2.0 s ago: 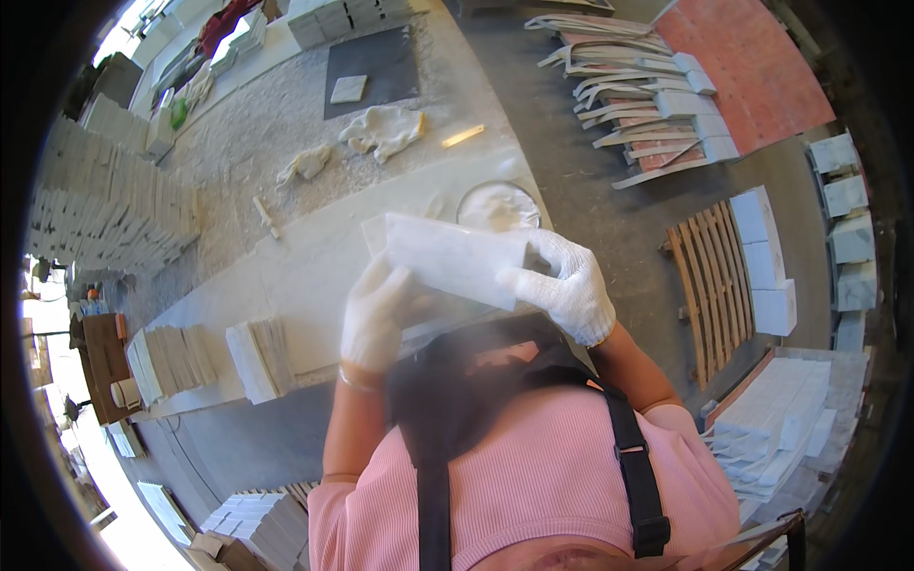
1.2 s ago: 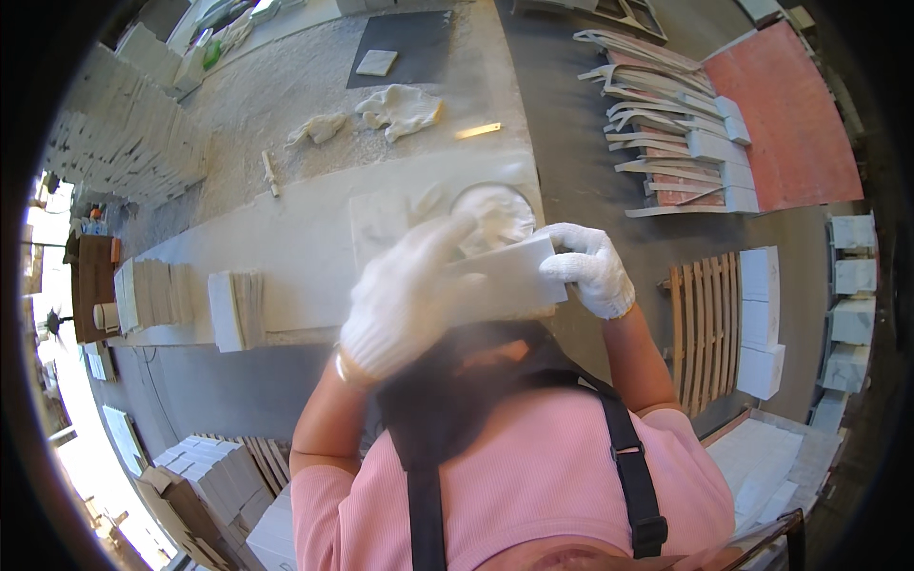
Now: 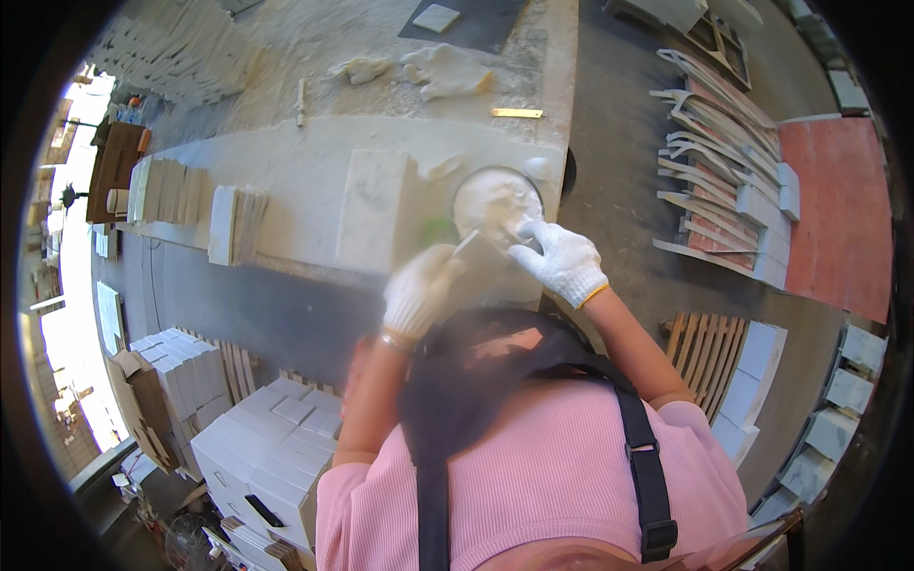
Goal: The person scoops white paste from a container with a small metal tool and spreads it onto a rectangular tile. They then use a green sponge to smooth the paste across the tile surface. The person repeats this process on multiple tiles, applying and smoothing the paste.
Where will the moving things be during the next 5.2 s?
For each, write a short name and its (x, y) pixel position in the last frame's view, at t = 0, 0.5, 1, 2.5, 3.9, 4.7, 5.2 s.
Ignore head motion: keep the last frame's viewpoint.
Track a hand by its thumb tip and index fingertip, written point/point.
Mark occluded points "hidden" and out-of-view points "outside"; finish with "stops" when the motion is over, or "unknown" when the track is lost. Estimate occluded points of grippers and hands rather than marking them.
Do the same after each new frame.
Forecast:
white rectangular marble tile: (474, 266) (481, 260) (488, 255) (486, 257) (486, 258) (488, 255) (493, 253)
small white squeeze bottle: hidden (537, 166) (537, 166) (537, 166) (537, 166) (537, 166) (558, 179)
left hand: (458, 264)/(453, 254) (469, 256)/(464, 245) (477, 250)/(474, 239) (477, 246)/(475, 241) (476, 242)/(475, 240) (477, 238)/(475, 238) (486, 235)/(485, 235)
right hand: (513, 255)/(524, 234) (542, 223)/(546, 216) (532, 217)/(530, 207) (532, 216)/(527, 206) (543, 223)/(539, 213) (547, 184)/(561, 166) (548, 194)/(550, 172)

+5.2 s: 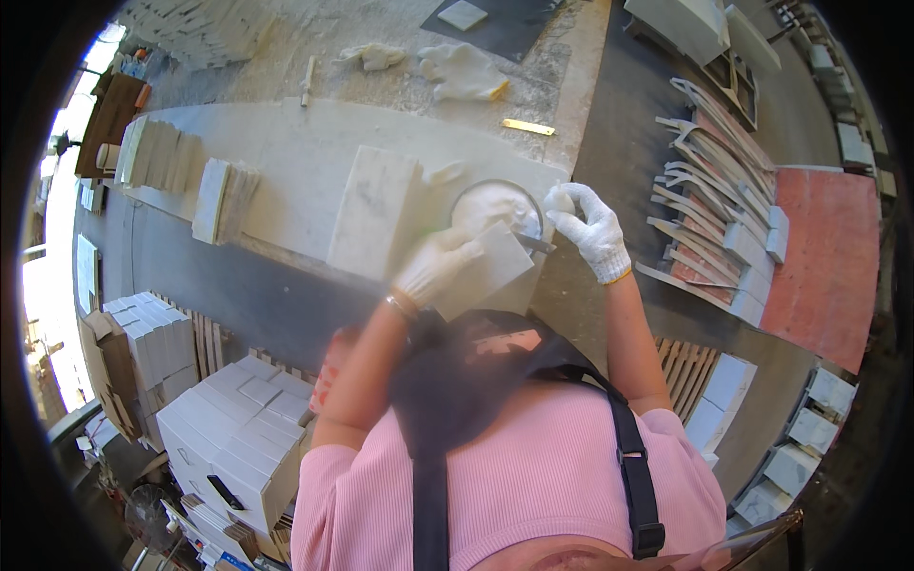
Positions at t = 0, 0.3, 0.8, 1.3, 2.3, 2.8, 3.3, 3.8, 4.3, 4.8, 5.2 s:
small flat metal blade: (536, 244) (536, 244) (536, 244) (536, 244) (536, 244) (536, 244) (530, 219) (527, 219) (520, 221) (517, 219) (528, 231)
small white squeeze bottle: (561, 203) (551, 229) (549, 236) (548, 235) (548, 179) (538, 183) stops
left hand: (482, 249)/(479, 247) (482, 251)/(479, 246) (481, 252)/(478, 247) (482, 252)/(478, 247) (473, 241)/(484, 251) (470, 239)/(468, 235) (462, 251)/(455, 238) (470, 249)/(463, 235) stops
right hand: (550, 215)/(554, 193) (549, 244)/(549, 219) (543, 253)/(544, 226) (548, 248)/(540, 230) (544, 189)/(547, 172) (553, 226)/(562, 212) (549, 229)/(551, 215) (547, 226)/(546, 211) (542, 233)/(541, 214) (544, 232)/(544, 214) (533, 237)/(536, 224)

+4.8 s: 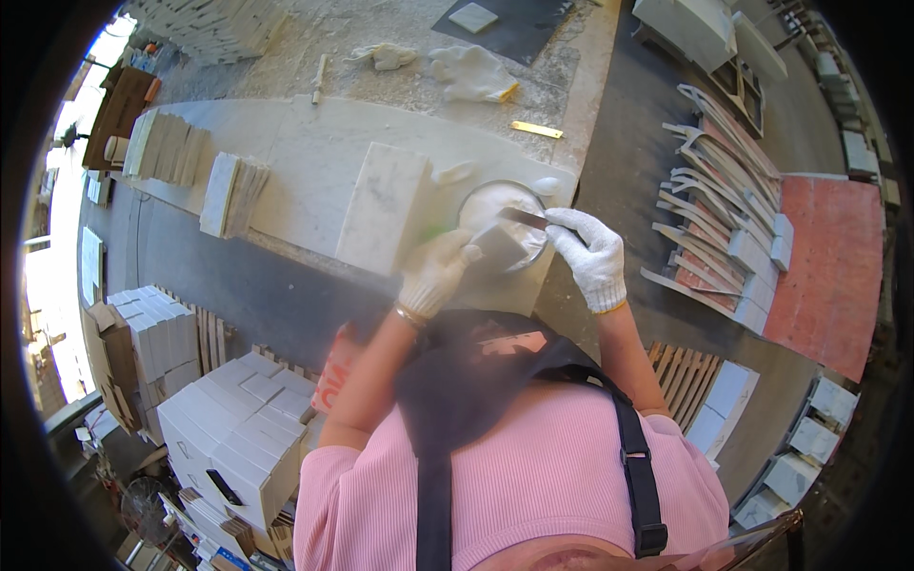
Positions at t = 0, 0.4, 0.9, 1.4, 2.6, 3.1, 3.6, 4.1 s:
small flat metal blade: (526, 218) (535, 231) (542, 240) stops
small white squeeze bottle: (546, 186) (546, 186) (549, 185) (563, 220) (555, 228) (565, 207) (551, 179) (543, 181)
right hand: (551, 233)/(551, 215) (540, 238)/(543, 225) (543, 195)/(555, 174) (561, 235)/(559, 208) (555, 242)/(548, 225) (561, 223)/(563, 201) (549, 188)/(551, 173) (547, 231)/(555, 216)

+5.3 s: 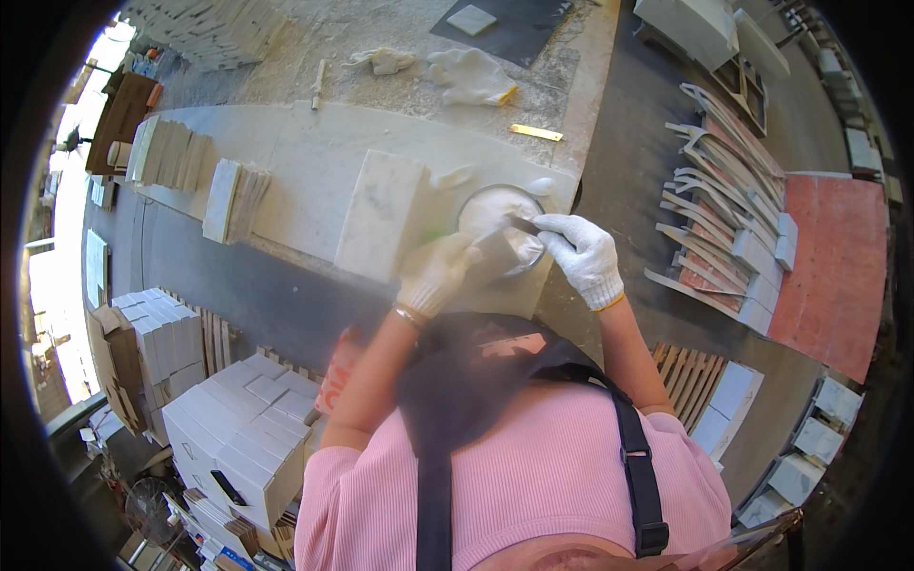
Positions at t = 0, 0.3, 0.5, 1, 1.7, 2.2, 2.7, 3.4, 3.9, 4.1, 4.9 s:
white rectangular marble tile: (486, 261) (491, 264) (479, 272) (435, 284) (401, 239) (402, 238) (402, 239) (404, 240) (405, 240) (403, 240) (401, 221)
small flat metal blade: (526, 226) (537, 220) (542, 229) (561, 258) (386, 305) (404, 249) (402, 250) (391, 250) (392, 250) (377, 269) (399, 274)
left hand: (479, 252)/(469, 244) (480, 242)/(480, 245) (487, 245)/(504, 257) (452, 259)/(454, 241) (422, 225)/(443, 204) (415, 205)/(434, 175) (416, 203)/(432, 175) (418, 200)/(431, 176) (419, 201)/(433, 177) (419, 200)/(432, 177) (370, 196)/(364, 159)
right hand: (544, 238)/(541, 219) (557, 234)/(555, 218) (562, 242)/(561, 224) (567, 257)/(561, 250) (429, 300)/(425, 287) (469, 257)/(468, 238) (464, 275)/(461, 246) (451, 270)/(444, 243) (458, 270)/(445, 249) (451, 275)/(438, 255) (439, 282)/(437, 271)

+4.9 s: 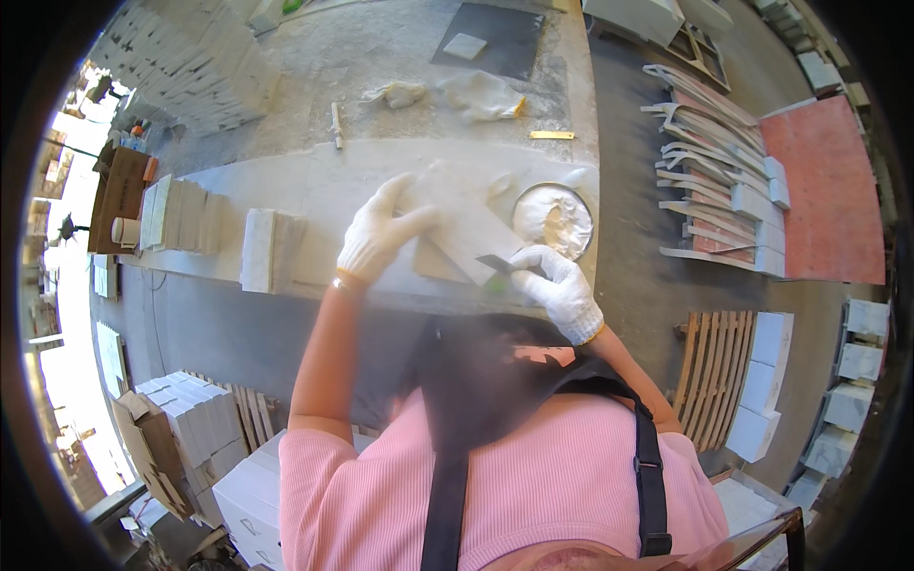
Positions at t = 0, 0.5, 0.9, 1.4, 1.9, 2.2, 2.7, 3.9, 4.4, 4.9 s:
white rectangular marble tile: (464, 231) (422, 235) (410, 233) (409, 232) (410, 234) (411, 235) (410, 244) (398, 250) (416, 272) (395, 244)
small flat metal blade: (498, 264) (466, 270) (482, 209) (471, 219) (470, 221) (465, 223) (466, 219) hidden hidden (441, 188)
left hand: (432, 211)/(413, 181) (381, 226)/(388, 219) (388, 226)/(388, 224) (388, 225)/(389, 224) (389, 227)/(390, 225) (390, 232)/(391, 225) (377, 242)/(378, 231) (368, 278)/(338, 207) (389, 299)/(400, 246) (371, 279)/(365, 218)
right hand: (516, 278)/(510, 269) (495, 271)/(488, 261) (511, 225)/(505, 205) (500, 236)/(490, 216) (499, 237)/(488, 220) (496, 241)/(482, 224) (493, 233)/(482, 215) (473, 262)/(453, 258) (486, 283)/(478, 277) (467, 193)/(458, 201)

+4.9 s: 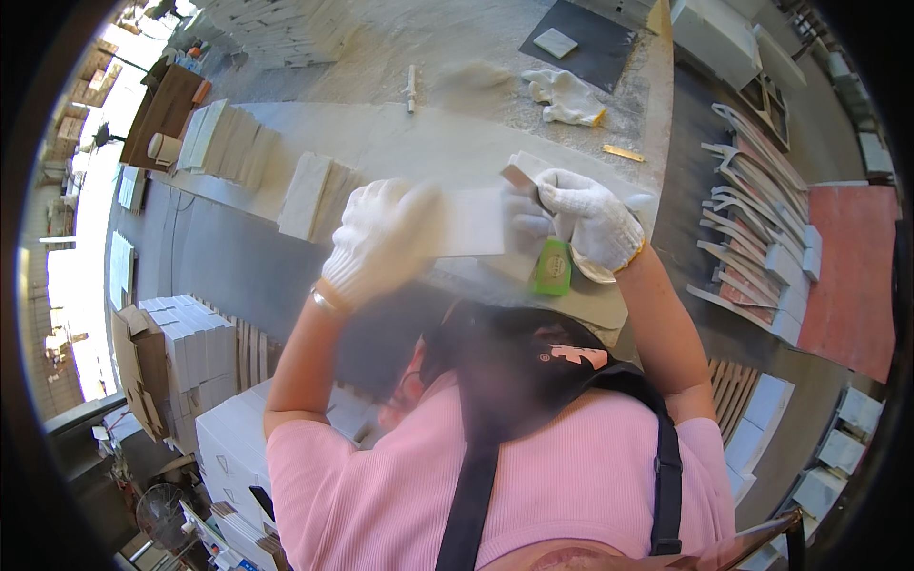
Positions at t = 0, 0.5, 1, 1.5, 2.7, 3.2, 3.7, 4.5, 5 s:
white rectangular marble tile: (457, 223) (501, 219) (588, 206) (596, 202) (517, 215) (520, 216) (522, 218) (514, 237) (518, 243)
small flat metal blade: (520, 180) (605, 253) (616, 260) (627, 237) (563, 221) (563, 229) (569, 227) (595, 228) (548, 229)
left hand: (423, 253)/(433, 190) (484, 269)/(497, 180) (570, 232)/(599, 177) (567, 218)/(606, 174) (514, 266)/(518, 191) (520, 255)/(522, 193) (518, 256)/(520, 191) (510, 273)/(515, 210) (509, 285)/(515, 222)
right hand: (545, 192)/(532, 197) (628, 265)/(622, 257) (624, 263)/(622, 257) (635, 256)/(639, 242) (581, 246)/(579, 218) (575, 256)/(579, 230) (579, 254)/(581, 229) (598, 255)/(596, 229) (555, 247)/(547, 225)

